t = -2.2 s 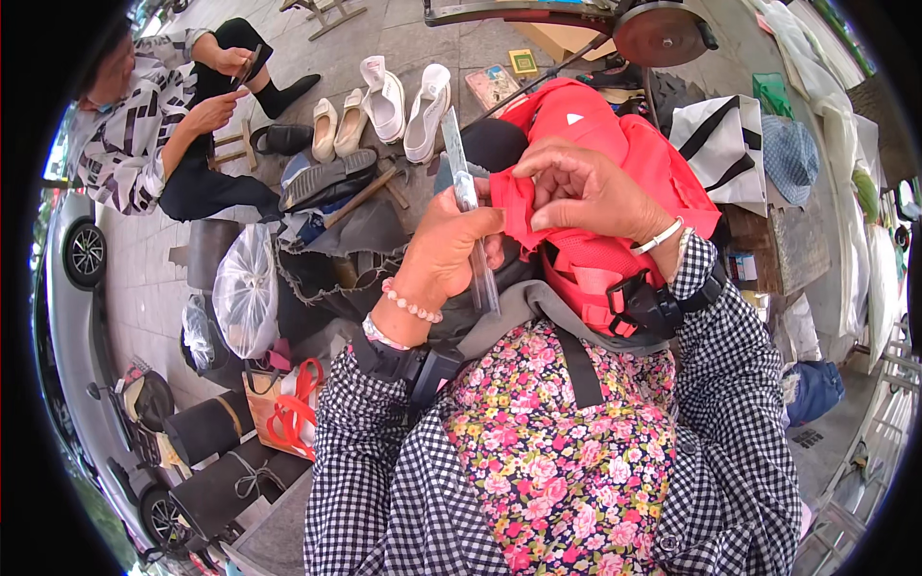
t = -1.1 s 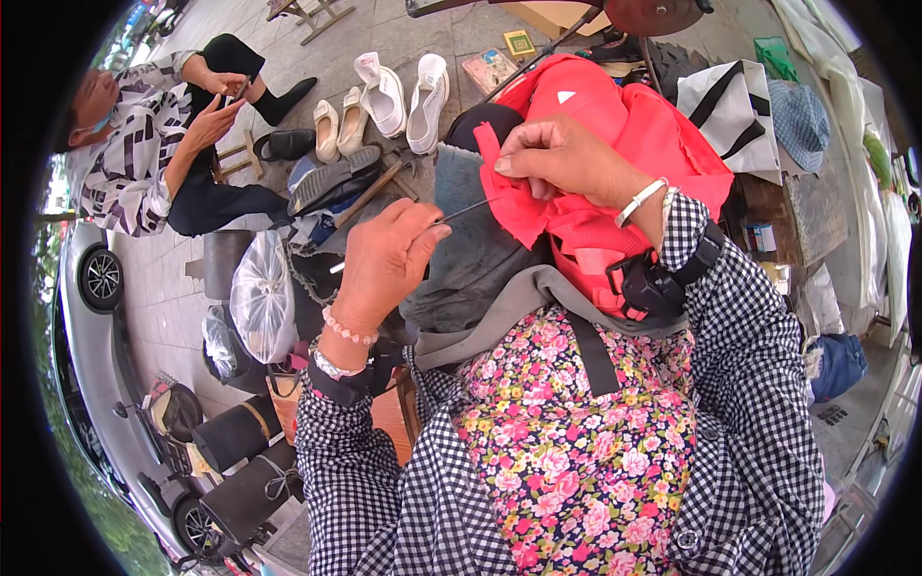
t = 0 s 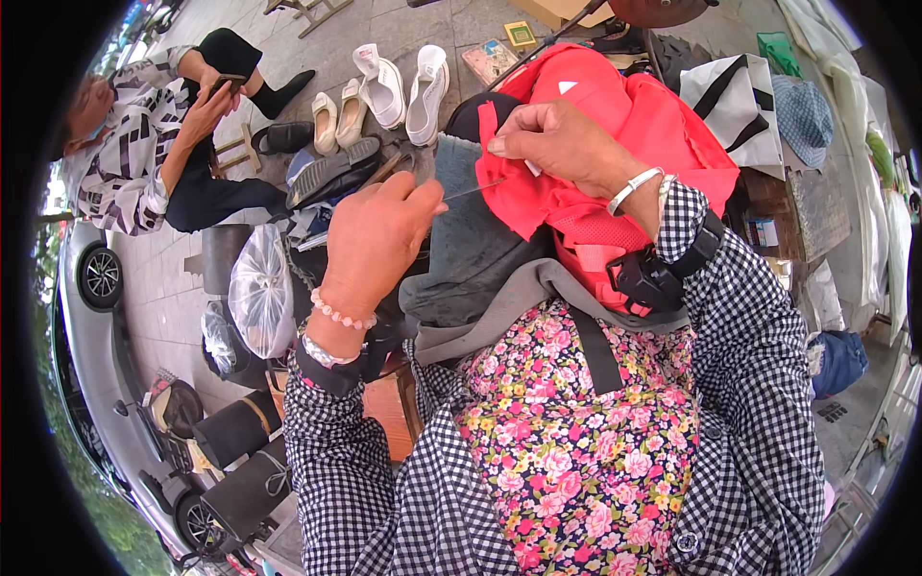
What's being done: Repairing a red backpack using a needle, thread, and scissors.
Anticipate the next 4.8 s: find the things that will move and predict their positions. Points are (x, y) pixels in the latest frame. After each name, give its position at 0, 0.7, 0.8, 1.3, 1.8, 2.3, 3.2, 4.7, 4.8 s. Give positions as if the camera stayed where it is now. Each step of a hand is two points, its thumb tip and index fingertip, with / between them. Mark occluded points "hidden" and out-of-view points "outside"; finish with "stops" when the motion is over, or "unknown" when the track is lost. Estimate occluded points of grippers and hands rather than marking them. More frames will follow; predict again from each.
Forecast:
red backpack: (605, 166) (604, 166) (603, 167) (607, 163) (607, 160) (602, 148) (593, 145) (481, 18) (390, 8)
flat metal knife: (429, 203) (429, 191) (428, 192) (426, 190) (423, 176) (406, 159) (470, 155) (361, 60) (262, 82)
left hand: (438, 209)/(429, 198) (441, 198)/(439, 178) (442, 197)/(438, 179) (435, 199)/(427, 181) (437, 183)/(438, 160) (442, 184)/(428, 156) (507, 145)/(492, 141) (417, 38)/(420, 27) (303, 37)/(305, 33)
right hand: (493, 147)/(502, 156) (489, 139)/(497, 149) (490, 139)/(498, 147) (493, 126)/(504, 131) (496, 124)/(505, 124) (508, 110)/(513, 119) (609, 213)/(585, 205) (619, 31)/outside outside

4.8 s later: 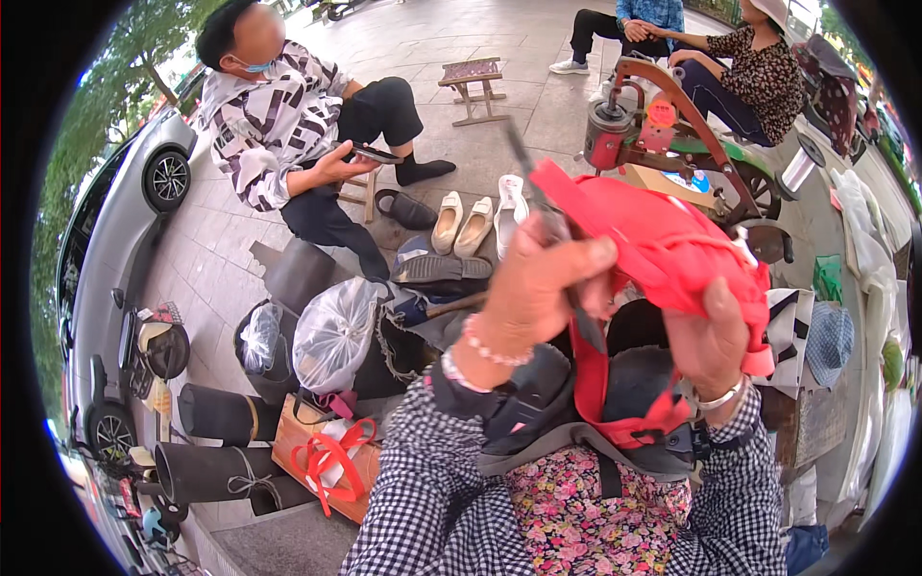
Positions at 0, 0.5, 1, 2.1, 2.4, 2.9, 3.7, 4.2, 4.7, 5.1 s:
red backpack: (655, 259) (550, 256) (515, 288) (514, 290) (510, 287) (507, 286) (499, 291) stops
flat metal knife: (559, 242) (404, 238) (423, 281) (424, 273) (404, 278) (419, 268) (416, 255) (415, 253) (396, 264) (411, 259)
left hand: (609, 244)/(605, 236) (429, 217)/(421, 218) (430, 252)/(427, 254) (437, 246)/(426, 251) (400, 255)/(402, 250) (421, 274)/(420, 260) (413, 262)/(411, 255) (409, 260)/(407, 255) (396, 270)/(396, 262) (411, 265)/(413, 256)
right hand: (720, 287)/(682, 246) (525, 233)/(499, 224) (488, 253)/(477, 253) (489, 259)/(484, 248) (483, 256)/(477, 248) (467, 252)/(466, 243) (457, 255)/(456, 249) (459, 257)/(458, 250) (462, 264)/(463, 257) (464, 263)/(465, 257)

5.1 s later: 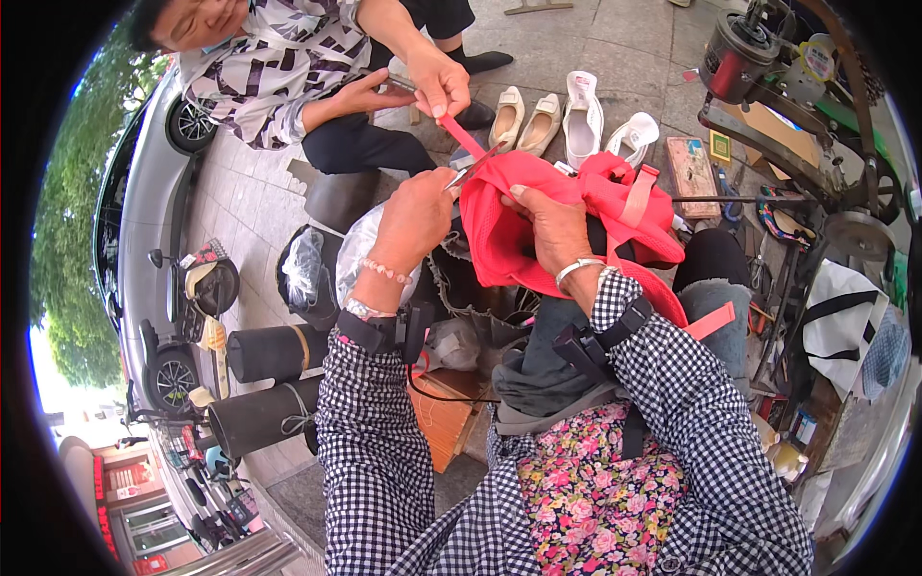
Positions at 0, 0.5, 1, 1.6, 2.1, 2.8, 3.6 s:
red backpack: (565, 226) (567, 225) (564, 226) (565, 228) (564, 223) (563, 212) (565, 168)
flat metal knife: (451, 183) (440, 192) (448, 183) (443, 185) (441, 188) (442, 178) (439, 155)
left hand: (450, 191)/(453, 179) (443, 197)/(445, 191) (448, 189)/(447, 183) (447, 191)/(446, 187) (439, 198)/(442, 198) (465, 196)/(459, 182) (474, 150)/(470, 144)
right hand: (517, 187)/(518, 178) (533, 190)/(532, 183) (534, 193)/(533, 186) (546, 198)/(545, 192) (553, 199)/(554, 195) (586, 183)/(585, 186) (536, 110)/(511, 127)

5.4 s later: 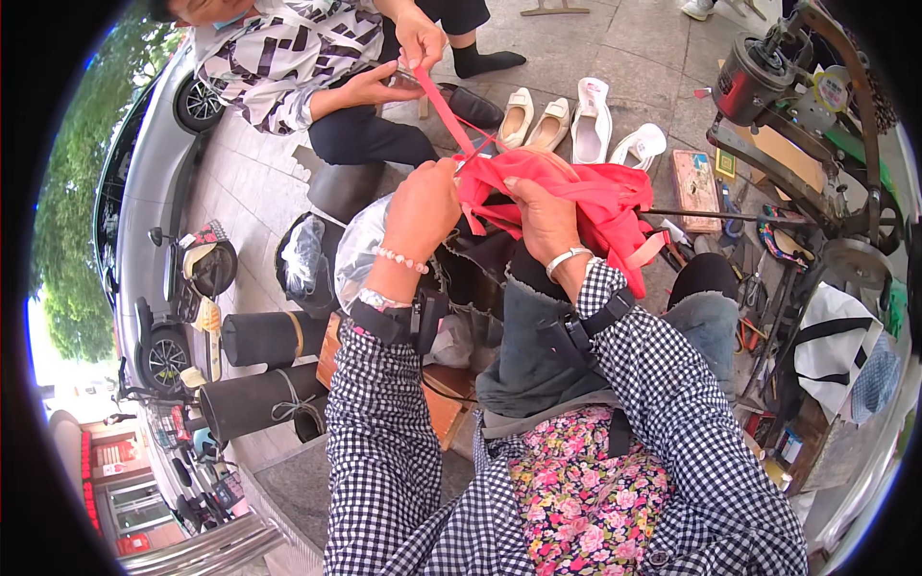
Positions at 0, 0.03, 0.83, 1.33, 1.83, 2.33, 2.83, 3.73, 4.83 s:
red backpack: (562, 204) (561, 205) (558, 204) (557, 204) (559, 205) (559, 208) (558, 209) (560, 214) (558, 228)
flat metal knife: (454, 168) (453, 169) (442, 172) (444, 172) (429, 186) (453, 176) (436, 189) (434, 179) (448, 196)
left hand: (450, 180)/(444, 175) (450, 180)/(444, 175) (438, 180)/(436, 174) (446, 180)/(447, 171) (433, 193)/(431, 184) (450, 186)/(452, 174) (437, 200)/(438, 189) (432, 191)/(433, 183) (460, 204)/(466, 187)
right hand: (515, 176)/(515, 166) (515, 176)/(514, 166) (510, 183)/(512, 171) (519, 200)/(519, 185) (524, 206)/(526, 185) (542, 228)/(541, 205) (546, 233)/(547, 210) (548, 258)/(551, 231) (533, 204)/(528, 186)

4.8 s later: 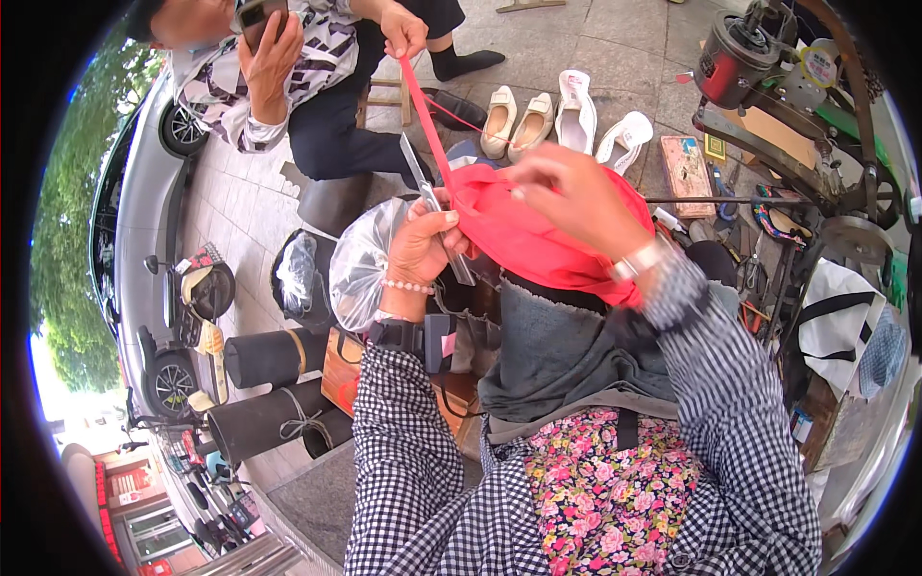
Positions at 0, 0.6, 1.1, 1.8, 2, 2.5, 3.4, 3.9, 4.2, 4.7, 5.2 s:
red backpack: (547, 230) (527, 193) (550, 186) (520, 182) (536, 206) (548, 209) (544, 218) (551, 221) stops
flat metal knife: (435, 207) (429, 217) (432, 168) (416, 151) (446, 143) (469, 213) (466, 229) (470, 228) (468, 223) (453, 229) (462, 219)
left hand: (448, 214)/(452, 197) (430, 208)/(429, 192) (466, 166)/(453, 151) (455, 135)/(445, 136) (478, 138)/(464, 143) (470, 219)/(466, 210) (469, 235)/(468, 227) (466, 234)/(463, 225) (469, 228)/(466, 218) (456, 238)/(453, 229) (462, 232)/(456, 224)
right hand: (520, 208)/(514, 190) (463, 136)/(457, 135) (463, 111)/(466, 102) (537, 212)/(532, 196) (526, 260)/(527, 238) (523, 238)/(524, 231) (531, 251)/(534, 231) (535, 256)/(535, 235) (536, 261)/(538, 238) (543, 274)/(538, 255) (543, 278)/(539, 258)

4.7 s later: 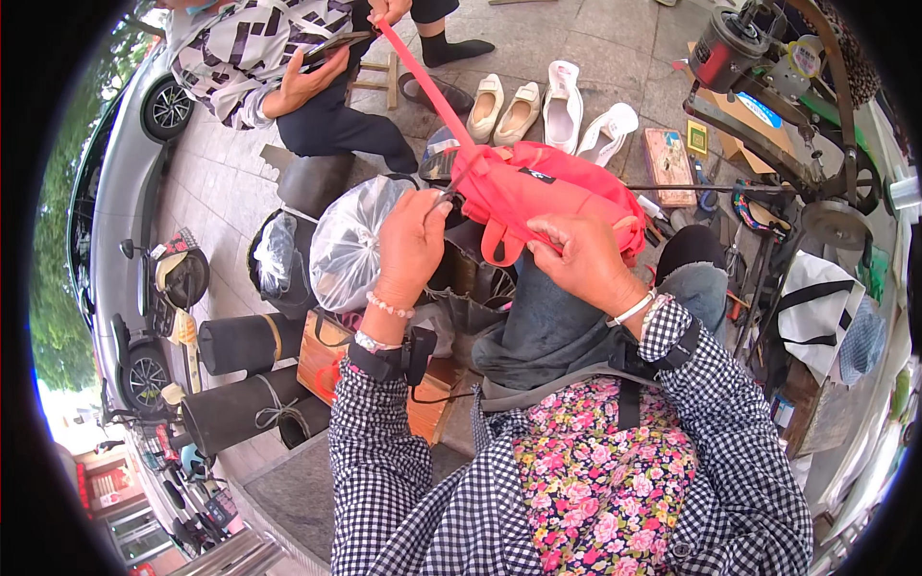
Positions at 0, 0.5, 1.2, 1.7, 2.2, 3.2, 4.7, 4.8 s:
red backpack: (547, 199) (546, 199) (553, 204) (552, 206) (556, 206) (568, 224) (582, 225) (582, 226)
flat metal knife: (444, 197) (453, 189) (450, 188) (446, 185) (438, 189) (472, 184) (503, 173) (500, 174)
left hand: (447, 207)/(444, 198) (452, 202)/(447, 194) (449, 199)/(439, 198) (446, 194)/(441, 187) (435, 200)/(435, 191) (500, 187)/(497, 182) stops
right hand: (537, 244)/(532, 225) (537, 248)/(533, 228) (544, 264)/(537, 248) (547, 270)/(538, 256) (546, 272)/(546, 267) (518, 188)/(528, 185) (537, 202)/(537, 205) (537, 201)/(538, 204)

